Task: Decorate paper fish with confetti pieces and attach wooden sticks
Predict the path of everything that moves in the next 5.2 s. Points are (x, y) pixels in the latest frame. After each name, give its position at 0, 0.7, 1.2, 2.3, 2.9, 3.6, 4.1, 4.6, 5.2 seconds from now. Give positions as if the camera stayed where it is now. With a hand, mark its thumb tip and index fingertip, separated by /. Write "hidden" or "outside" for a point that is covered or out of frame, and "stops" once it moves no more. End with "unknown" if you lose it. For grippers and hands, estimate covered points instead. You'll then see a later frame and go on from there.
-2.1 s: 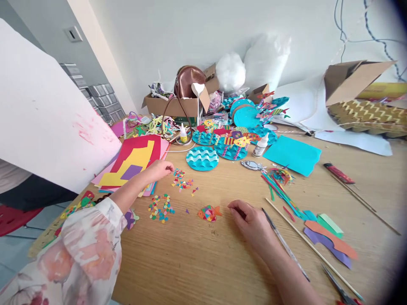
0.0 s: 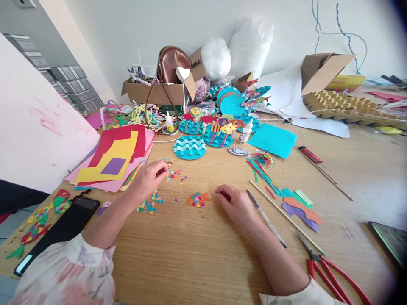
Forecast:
small yellow-orange confetti piece: hidden hidden hidden hidden hidden hidden (181, 182) (179, 183) (188, 191)
left hand: (167, 172)/(166, 175) (159, 173)/(165, 173) (156, 173)/(164, 172) (165, 166)/(167, 165) (146, 168)/(153, 163) (157, 174)/(165, 172) (159, 174)/(166, 174) (171, 180)/(175, 177) (187, 188)/(187, 187)
right hand: (220, 194)/(215, 197) (219, 194)/(214, 197) (218, 192)/(212, 193) (206, 169)/(201, 170) (172, 177)/(170, 178) (184, 184)/(181, 186) (185, 182)/(183, 185) (184, 181)/(182, 183) (186, 189)/(187, 189)

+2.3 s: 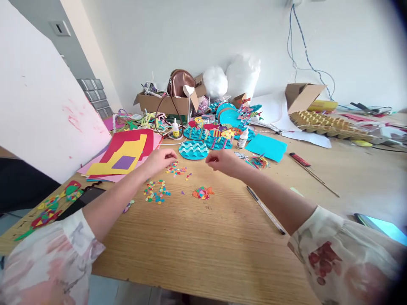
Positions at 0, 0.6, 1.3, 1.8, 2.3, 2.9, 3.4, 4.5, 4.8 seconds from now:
small yellow-orange confetti piece: hidden hidden hidden (187, 177) (186, 176) (195, 181) (202, 181) (207, 183) (209, 182)
left hand: (175, 160)/(176, 159) (156, 163)/(163, 159) (167, 166)/(174, 166) (169, 167)/(175, 167) (179, 173)/(182, 172) (194, 180)/(194, 179) (197, 180)/(196, 180) (185, 167)/(187, 166) (182, 170)/(185, 164)
right hand: (211, 163)/(206, 165) (179, 172)/(177, 174) (190, 179)/(187, 182) (191, 177)/(189, 180) (191, 175)/(189, 176) (193, 180)/(195, 179) (204, 181)/(203, 179) (207, 182)/(207, 184) (212, 181)/(211, 186)

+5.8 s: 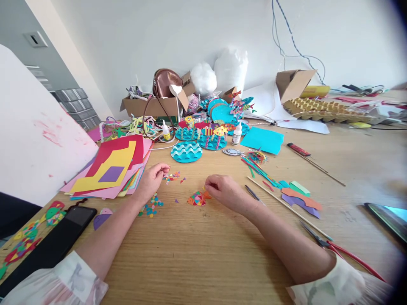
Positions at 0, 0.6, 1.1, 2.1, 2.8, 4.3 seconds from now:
left hand: (164, 172)/(170, 169) (168, 173)/(172, 173) (199, 192)/(199, 195) (198, 193)/(198, 197) (196, 195)/(196, 200) (191, 200)/(198, 203)
right hand: (210, 187)/(207, 193) (209, 188)/(208, 194) (205, 190)/(202, 195) (206, 193)/(204, 197) (204, 195)/(203, 198) (207, 199)/(203, 204)

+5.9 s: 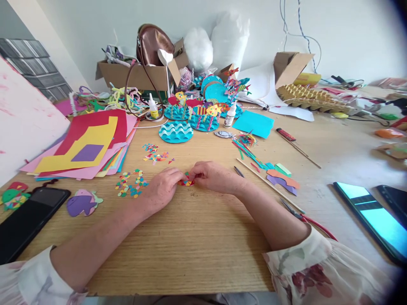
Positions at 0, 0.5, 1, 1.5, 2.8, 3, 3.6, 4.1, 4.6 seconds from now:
left hand: (176, 179)/(187, 183) (176, 179)/(187, 183) (175, 180)/(186, 184) (177, 180)/(187, 184) (182, 181)/(192, 182) (183, 182)/(191, 183) (184, 184)/(191, 184) (180, 180)/(192, 182) (182, 184)/(191, 183)

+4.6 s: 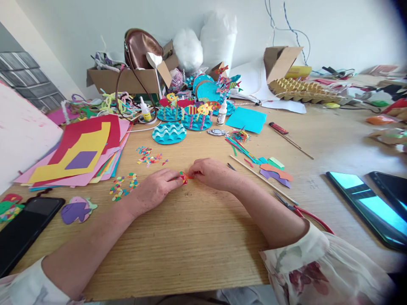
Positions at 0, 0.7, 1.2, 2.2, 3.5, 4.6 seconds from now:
left hand: (176, 185)/(185, 183) (172, 181)/(186, 182) (175, 184)/(185, 183) (172, 182)/(185, 183) (169, 180)/(183, 180) (167, 173)/(178, 172)
right hand: (197, 175)/(189, 179) (197, 175)/(189, 179) (197, 175)/(189, 179) (197, 174)/(190, 180) (200, 169)/(193, 173) (197, 171)/(195, 171)

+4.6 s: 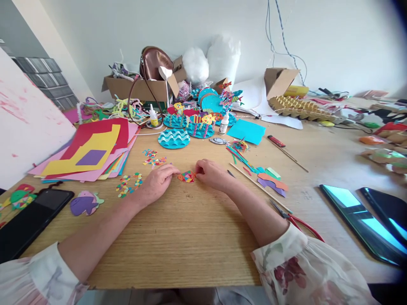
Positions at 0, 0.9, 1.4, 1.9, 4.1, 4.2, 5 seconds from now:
orange paper fish with confetti scales: (186, 177) (186, 177) (199, 179) (195, 182) hidden hidden hidden
left hand: (171, 174)/(181, 175) (184, 167)/(190, 167) (189, 167)/(196, 170) (192, 172)/(195, 171) unknown

